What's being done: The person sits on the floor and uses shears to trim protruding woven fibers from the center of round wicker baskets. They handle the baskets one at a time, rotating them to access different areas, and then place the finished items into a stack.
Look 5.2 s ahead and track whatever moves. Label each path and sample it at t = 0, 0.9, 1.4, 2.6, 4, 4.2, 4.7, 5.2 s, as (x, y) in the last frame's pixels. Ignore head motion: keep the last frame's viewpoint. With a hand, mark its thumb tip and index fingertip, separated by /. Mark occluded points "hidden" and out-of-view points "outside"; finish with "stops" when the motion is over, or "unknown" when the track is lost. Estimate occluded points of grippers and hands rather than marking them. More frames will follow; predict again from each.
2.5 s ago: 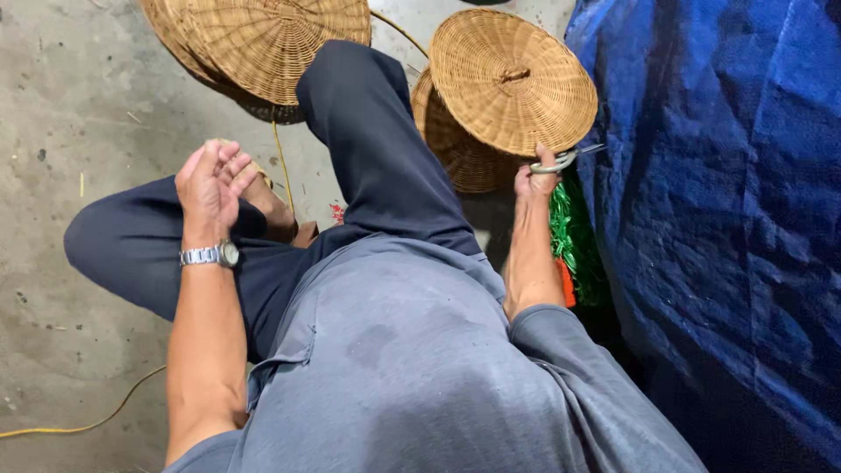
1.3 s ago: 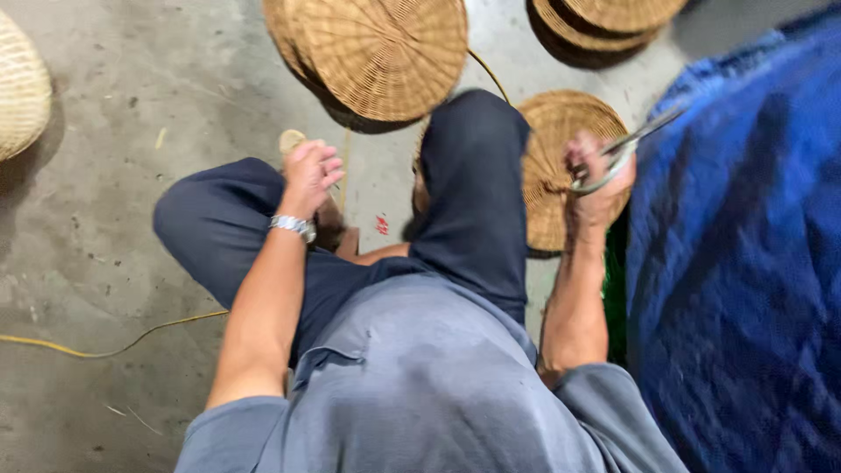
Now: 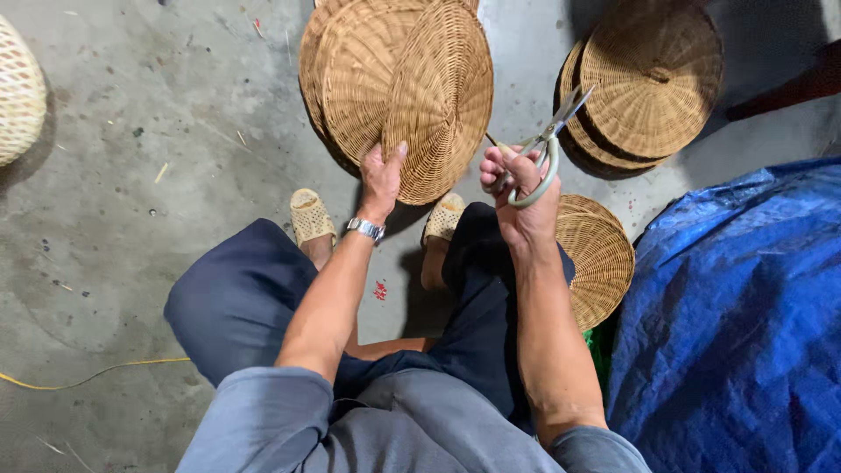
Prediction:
grey-handled metal shears: (547, 139) (475, 214) (469, 251) (454, 202) (446, 222) (440, 213) (443, 204) (435, 218)
round brown wicker lid: (438, 102) (351, 230) (353, 239) (332, 221) (300, 224) (311, 210) stops
left hand: (404, 146)/(407, 143) (207, 305)/(207, 270) (180, 293)/(179, 252) (239, 332)/(233, 301) (210, 347)/(204, 310) (233, 337)/(234, 309) (236, 352)/(226, 318) (227, 328)/(217, 297)
right hand: (511, 153)/(507, 150) (486, 248)/(502, 204) (495, 268)/(492, 236) (464, 239)/(483, 208) (441, 253)/(481, 234) (439, 249)/(472, 222) (451, 232)/(483, 235) (440, 239)/(470, 242)

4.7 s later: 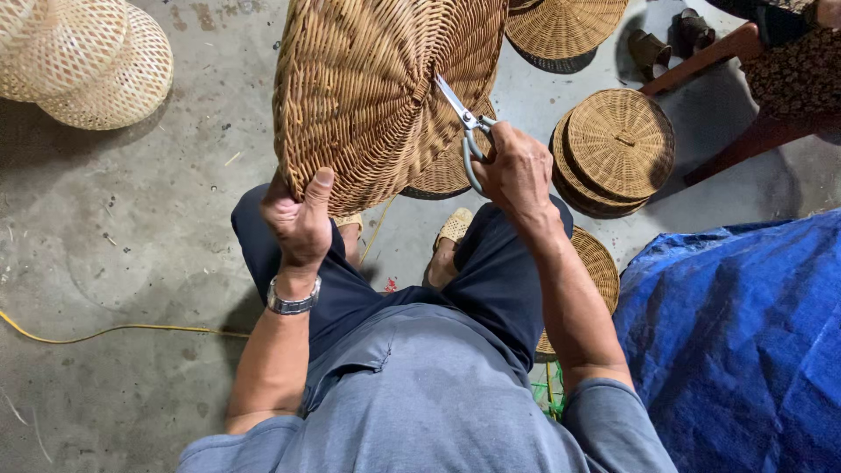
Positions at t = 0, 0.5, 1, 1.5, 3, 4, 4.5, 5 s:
grey-handled metal shears: (469, 124) (459, 142) (542, 158) (557, 138) (578, 144) (547, 134) (492, 152) (494, 150)
round brown wicker lid: (397, 79) (388, 86) (379, 94) (406, 109) (438, 112) (426, 94) (430, 83) (437, 79)
left hand: (326, 171)/(318, 153) (313, 166)/(306, 148) (274, 155)/(272, 132) (292, 145)/(294, 119) (320, 135)/(328, 129) (318, 110)/(330, 97) (330, 115)/(340, 97) (333, 131)/(345, 120)
right hand: (472, 147)/(496, 149) (461, 161)/(483, 163) (527, 158)/(521, 163) (533, 151)/(529, 135) (554, 147)/(559, 153) (532, 148)/(553, 146) (496, 188)/(514, 156) (495, 181)/(515, 156)

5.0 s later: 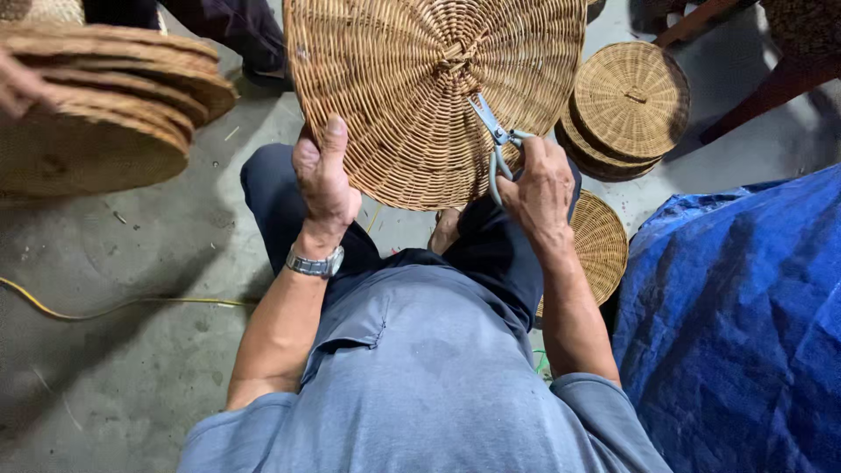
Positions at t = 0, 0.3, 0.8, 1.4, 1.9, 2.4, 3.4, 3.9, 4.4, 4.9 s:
grey-handled metal shears: (501, 138) (494, 133) (489, 136) (468, 137) (473, 134) (474, 130) (591, 157) (614, 174) (619, 190) (696, 134)
round brown wicker lid: (442, 63) (437, 56) (402, 79) (367, 90) (376, 98) (376, 95) (433, 94) (480, 108) (492, 124) (532, 160)
left hand: (333, 119)/(345, 107) (350, 157)/(364, 149) (392, 245)/(398, 229) (408, 249)/(415, 234) (418, 257)/(421, 240) (421, 258)/(427, 241) (385, 222)/(399, 202) (350, 141)/(374, 126) (355, 111)/(385, 100) (437, 55)/outside
right hand: (502, 171)/(523, 144) (484, 158)/(514, 150) (482, 156)/(507, 142) (459, 163)/(488, 151) (464, 158)/(494, 154) (473, 157)/(496, 159) (569, 157)/(566, 162) (583, 183)/(580, 161) (608, 182)/(602, 161) (678, 151)/(675, 147)

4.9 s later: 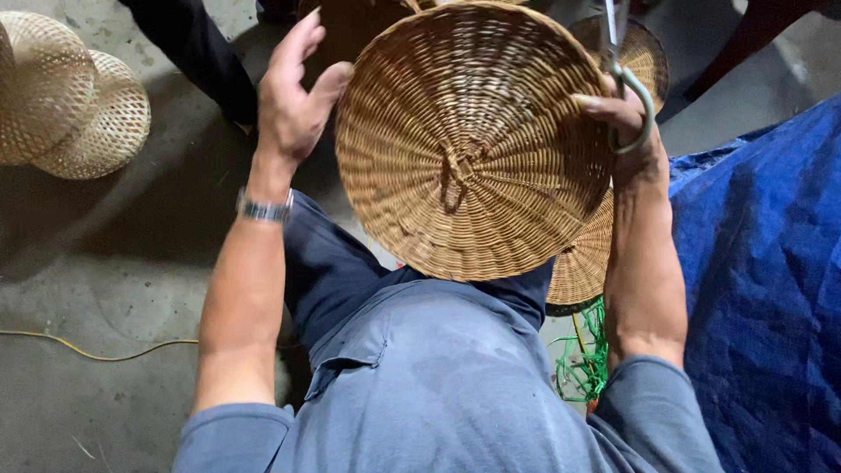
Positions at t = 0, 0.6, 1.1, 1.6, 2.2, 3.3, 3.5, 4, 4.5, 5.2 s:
grey-handled metal shears: (616, 76) (546, 144) (531, 188) (502, 173) (469, 166) (460, 132) (470, 131) (471, 126) (464, 95) (457, 103)
round brown wicker lid: (473, 145) (392, 118) (382, 183) (343, 179) (302, 184) (306, 177) (319, 168) (330, 167) (328, 164) (329, 183)
left hand: (344, 75)/(312, 25) (263, 115)/(280, 113) (262, 179)/(289, 167) (204, 206)/(240, 181) (176, 227)/(183, 219) (127, 183)/(169, 163) (162, 167)/(191, 149) (183, 193)/(206, 165) (230, 116)/(157, 51) (262, 88)/(238, 56)
right hand: (604, 97)/(602, 94) (526, 151)/(517, 139) (513, 192)/(494, 176) (484, 182)/(468, 175) (438, 158)/(430, 153) (442, 166)/(429, 146) (456, 156)/(438, 145) (460, 149)/(437, 139) (448, 128)/(428, 97) (444, 141)/(422, 108)

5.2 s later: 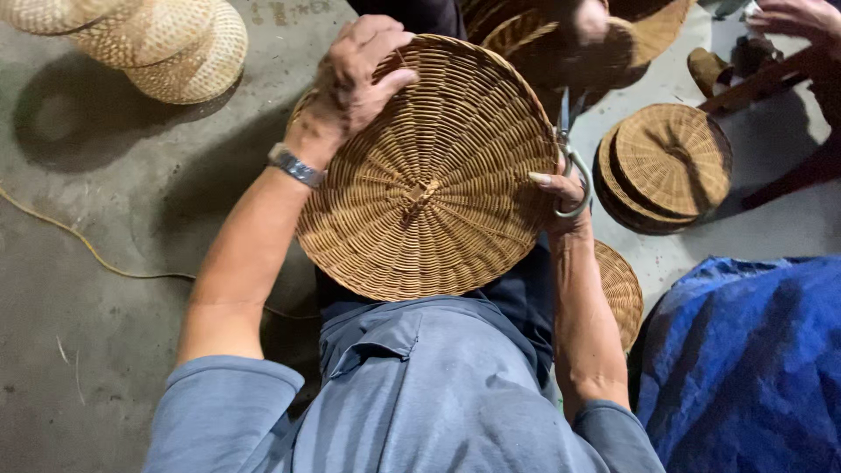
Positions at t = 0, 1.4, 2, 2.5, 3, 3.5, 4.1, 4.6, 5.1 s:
grey-handled metal shears: (565, 148) (571, 172) (699, 308) (700, 289) (710, 252) (681, 257) (606, 302) (578, 319) (587, 315)
round brown wicker lid: (423, 173) (419, 184) (605, 184) (609, 180) (586, 162) (597, 143) (503, 75) (470, 99) (458, 113)
round brown wicker lid: (594, 300) (594, 300) (594, 300) (594, 300) (594, 300) (594, 300) (594, 300) (594, 300) (616, 273)
left hand: (407, 72)/(403, 38) (341, 101)/(337, 95) (494, 108)/(502, 107) (509, 115)/(540, 115) (505, 104)/(523, 102) (496, 138)/(516, 134) (440, 84)/(452, 81) (425, 112)/(425, 105) (421, 125)/(418, 116)
right hand: (539, 177)/(529, 142) (548, 198)/(535, 164) (683, 288)/(680, 266) (696, 273)/(694, 246) (702, 220)/(689, 205) (672, 237)/(672, 215) (590, 289)/(587, 293) (563, 306)/(566, 312) (573, 306)/(578, 317)

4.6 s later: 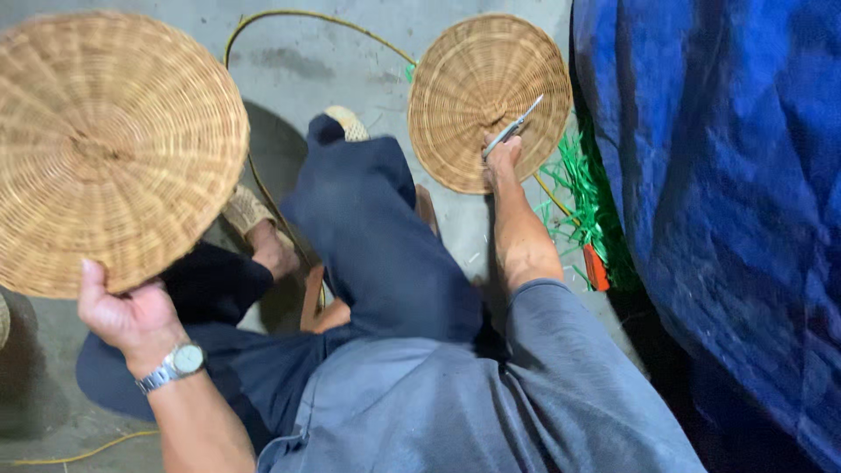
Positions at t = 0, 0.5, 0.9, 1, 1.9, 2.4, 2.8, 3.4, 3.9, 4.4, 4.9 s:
grey-handled metal shears: (513, 129) (519, 106) (529, 100) (531, 95) (734, 163) (714, 178) (704, 186) hidden hidden hidden (729, 330)
round brown wicker lid: (99, 152) (126, 165) (132, 132) (130, 125) (55, 34) outside (55, 73) (197, 210) (245, 309) (343, 284) hidden
round brown wicker lid: (489, 105) (493, 106) (485, 86) (486, 86) (599, 117) (782, 312) hidden hidden hidden hidden hidden
left hand: (86, 261)/(83, 233) (114, 263)/(106, 237) (120, 227)/(116, 202) (122, 222)/(123, 196) (91, 155)/(53, 123) (51, 212)/(8, 178) (73, 201)/(37, 167) (176, 261)/(171, 221) (246, 309)/(258, 270) (317, 348)/(323, 308) outside
right hand: (487, 132)/(495, 134) (498, 113)/(512, 118) (504, 104)/(514, 112) (503, 98)/(515, 106) (656, 164)/(690, 153) outside (670, 177)/(663, 168) (383, 299)/(328, 255) (428, 364)/(378, 360) (473, 266)/(458, 254) (765, 327)/(703, 293)

